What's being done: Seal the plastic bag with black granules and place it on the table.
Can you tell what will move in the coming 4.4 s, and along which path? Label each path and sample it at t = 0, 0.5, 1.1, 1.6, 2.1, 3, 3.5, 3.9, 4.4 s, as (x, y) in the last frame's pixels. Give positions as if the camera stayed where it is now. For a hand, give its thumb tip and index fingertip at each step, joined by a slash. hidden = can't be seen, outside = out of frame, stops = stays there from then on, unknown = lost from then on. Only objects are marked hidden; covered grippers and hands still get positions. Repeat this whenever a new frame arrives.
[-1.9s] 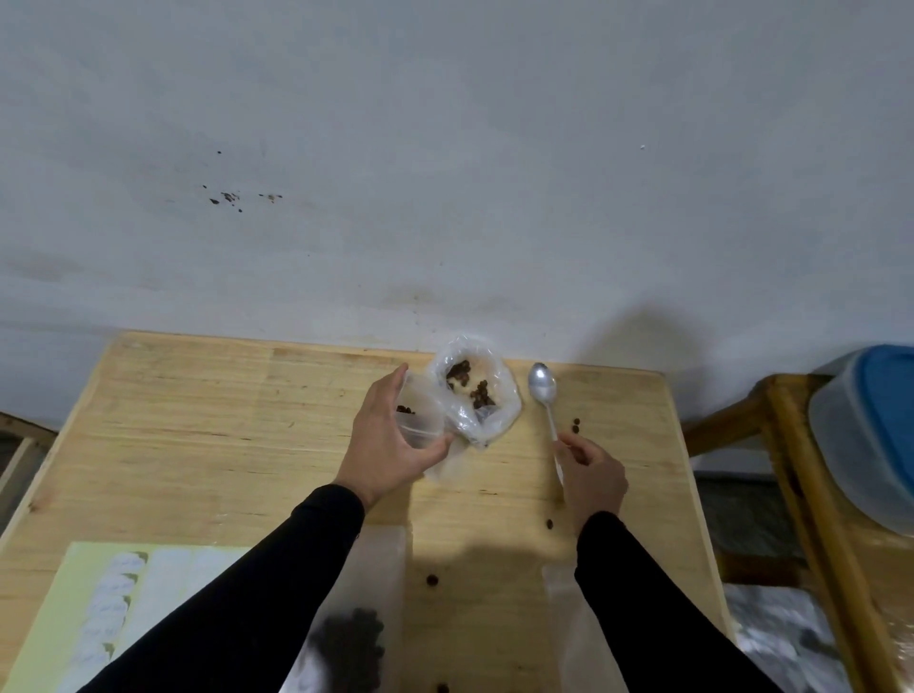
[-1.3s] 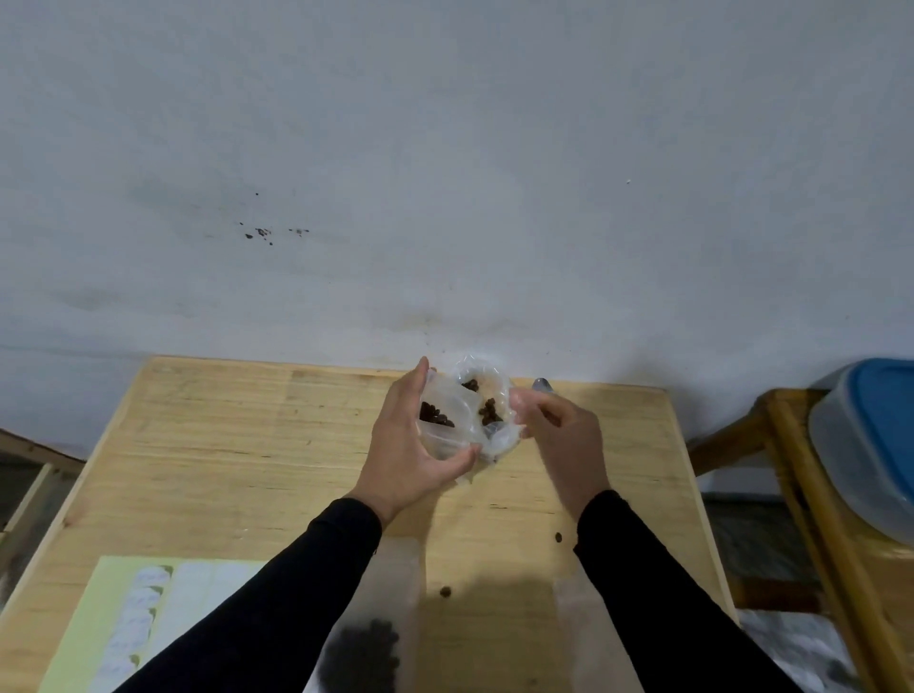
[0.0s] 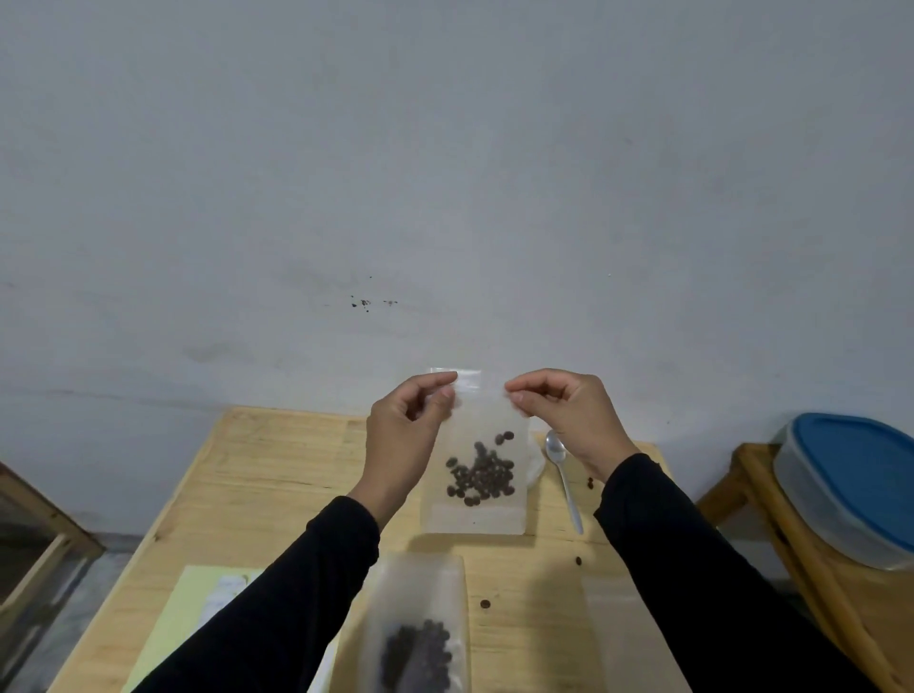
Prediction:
translucent zip pouch with dark granules: (478, 454) (443, 455) (425, 509) (416, 635) stops
translucent zip pouch with dark granules: (626, 640) (626, 640) (626, 640) (626, 640) (626, 640) (646, 663) (668, 647) (661, 538) (518, 490)
left hand: (449, 389)/(458, 376) (421, 394)/(429, 384) (421, 445)/(421, 442) (396, 555)/(399, 534) (401, 552)/(404, 520) (629, 649)/(603, 591) (645, 597)/(651, 578) (640, 539)/(653, 526) (513, 462)/(523, 456)
right hand: (513, 397)/(505, 387) (471, 405)/(464, 395) (426, 447)/(424, 443) (435, 581)/(431, 571) (456, 579)/(466, 536) (651, 675)/(668, 624) (675, 617)/(672, 601) (670, 521)/(644, 516) (523, 465)/(515, 452)

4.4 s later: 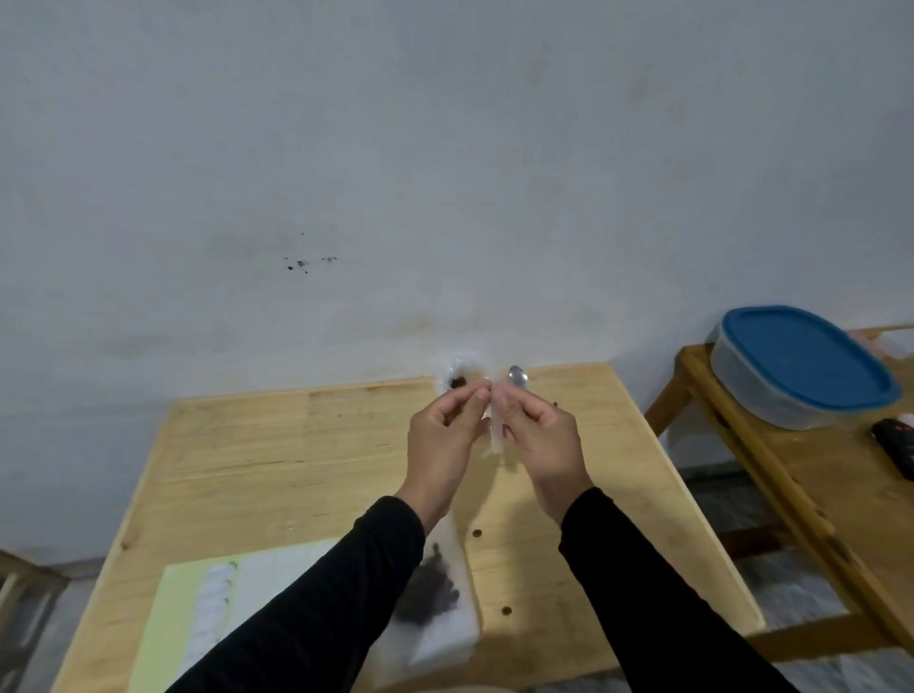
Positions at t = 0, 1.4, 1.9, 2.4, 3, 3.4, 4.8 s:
translucent zip pouch with dark granules: (494, 417) (492, 377) (463, 380) (465, 369) (467, 356) (470, 360) (483, 370)
metal spoon: (518, 380) (518, 380) (518, 380) (518, 380) (525, 403) (525, 398) (496, 394)
left hand: (485, 393)/(494, 387) (469, 380)/(463, 356) (483, 433)/(439, 352) (470, 426)/(435, 369) (471, 412)/(426, 372) (482, 413)/(432, 374) (492, 413)/(456, 386)
right hand: (495, 393)/(485, 384) (480, 374)/(469, 370) (467, 388)/(433, 384) (480, 385)/(461, 377) (537, 425)/(532, 414) (541, 415)/(538, 418) (505, 400)/(497, 395)

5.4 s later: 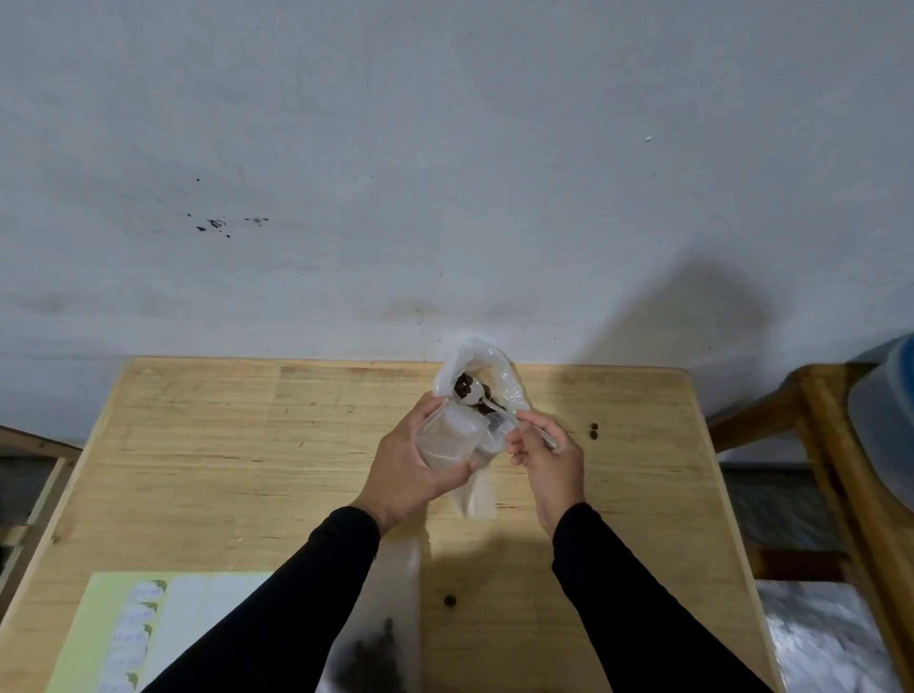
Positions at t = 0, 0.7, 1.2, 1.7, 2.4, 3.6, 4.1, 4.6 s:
translucent zip pouch with dark granules: (457, 449) (454, 446) (453, 444) (441, 436) (441, 437) (446, 450) (445, 441) (447, 437)
metal spoon: (507, 413) (538, 406) (525, 397) (512, 405) (514, 409) (503, 425) (522, 408) (509, 417)
left hand: (484, 462)/(456, 399) (484, 463)/(441, 390) (489, 466)/(440, 386) (468, 466)/(431, 382) (465, 465)/(426, 382) (485, 468)/(436, 382) (479, 475)/(440, 381) (480, 476)/(444, 382)
right hand: (522, 427)/(514, 416) (575, 411)/(559, 408) (573, 398)/(553, 395) (535, 418)/(523, 405) (548, 412)/(534, 411) (543, 410)/(523, 419) (553, 412)/(540, 408) (534, 418)/(521, 416)

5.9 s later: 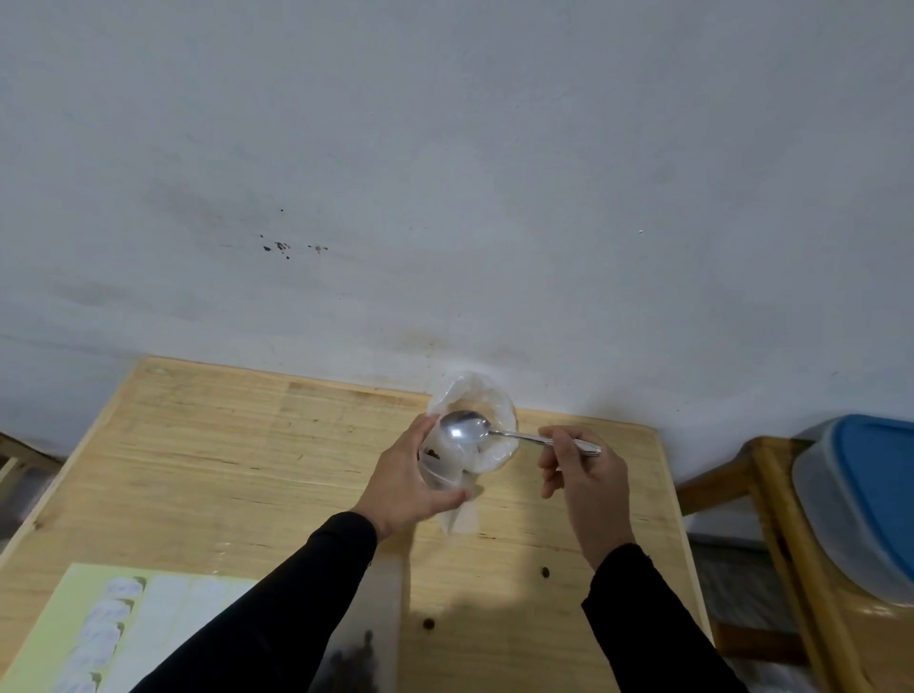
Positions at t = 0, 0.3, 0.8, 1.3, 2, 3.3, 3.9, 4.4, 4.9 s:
translucent zip pouch with dark granules: (447, 470) (442, 465) (464, 488) (462, 481) (454, 477) (457, 477) (457, 471) (459, 458) (446, 479)
metal spoon: (516, 436) (524, 433) (516, 445) (523, 442) (517, 462) (520, 458) (523, 434) (520, 459) (528, 446)
left hand: (477, 493)/(442, 413) (471, 494)/(439, 414) (486, 522)/(466, 440) (494, 506)/(463, 432) (478, 503)/(460, 433) (485, 501)/(454, 425) (486, 504)/(461, 425) (481, 488)/(466, 413) (469, 505)/(454, 428)
right hand: (557, 433)/(538, 437) (555, 437)/(540, 436) (544, 450)/(533, 449) (551, 450)/(538, 447) (545, 467)/(532, 465) (556, 453)/(539, 459) (550, 448)/(540, 438) (544, 461)/(529, 460) (559, 451)/(545, 449)

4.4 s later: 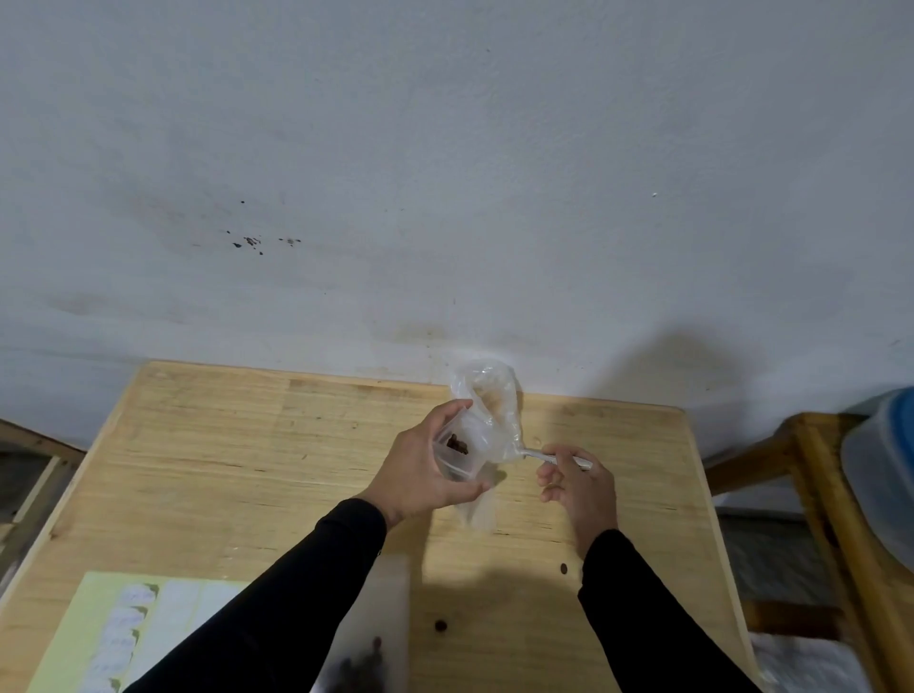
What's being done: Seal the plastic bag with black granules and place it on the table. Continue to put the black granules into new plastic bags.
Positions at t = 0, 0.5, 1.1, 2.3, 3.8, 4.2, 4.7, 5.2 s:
translucent zip pouch with dark granules: (463, 456) (449, 478) (457, 475) (453, 469) (444, 472) (440, 468) (443, 470) (448, 473)
metal spoon: (530, 451) (538, 438) (540, 437) (538, 445) (573, 445) (582, 447) (567, 460) (561, 461)
left hand: (486, 488)/(468, 407) (474, 505)/(457, 423) (484, 501)/(457, 418) (485, 496)/(461, 416) (473, 503)/(445, 417) (463, 500)/(437, 414) (466, 504)/(440, 416) (472, 507)/(444, 413)
right hand: (556, 453)/(539, 453) (572, 443)/(557, 441) (585, 434)/(566, 437) (570, 447)/(555, 446) (609, 468)/(595, 458) (605, 494)/(601, 480) (583, 494)/(581, 494) (575, 492)/(573, 498)

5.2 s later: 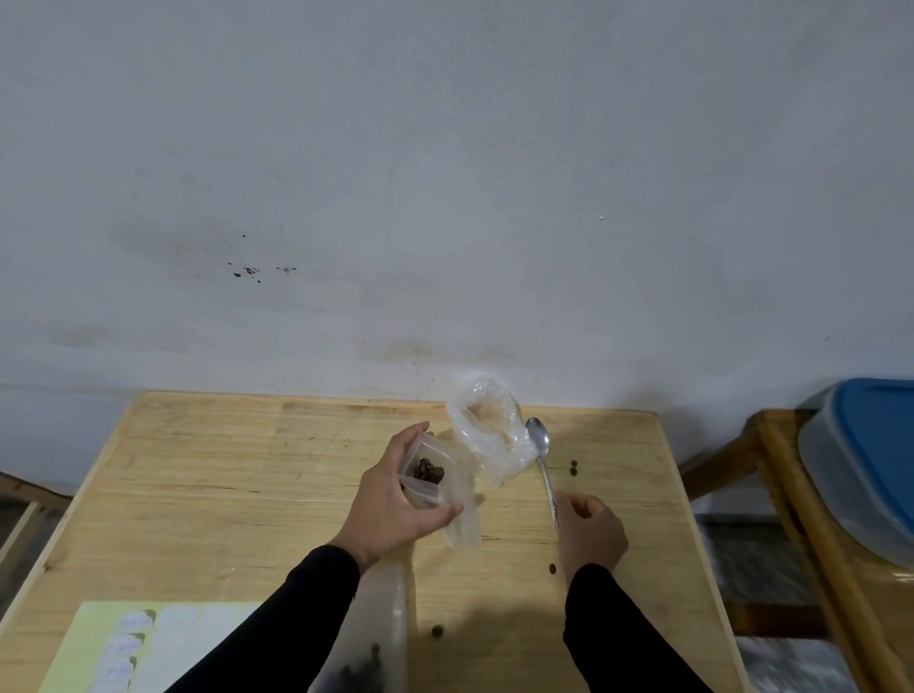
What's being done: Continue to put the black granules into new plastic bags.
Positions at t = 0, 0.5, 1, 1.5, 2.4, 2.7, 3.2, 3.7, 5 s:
translucent zip pouch with dark granules: (437, 479) (446, 468) (399, 539) (284, 614) outside outside outside outside outside
metal spoon: (544, 466) hidden hidden hidden (540, 490) stops
small white label sticker: hidden hidden hidden hidden hidden hidden hidden outside (31, 588)
left hand: (461, 509)/(431, 423) (499, 507)/(435, 387) (386, 465)/(372, 446) (239, 528)/(236, 507) (54, 638)/(41, 648) outside outside outside outside
right hand: (559, 494)/(557, 501) (472, 434)/(466, 421) (433, 466)/(444, 421) (338, 525)/(321, 533) (74, 641)/(62, 641) outside (85, 678)/(109, 653) outside outside

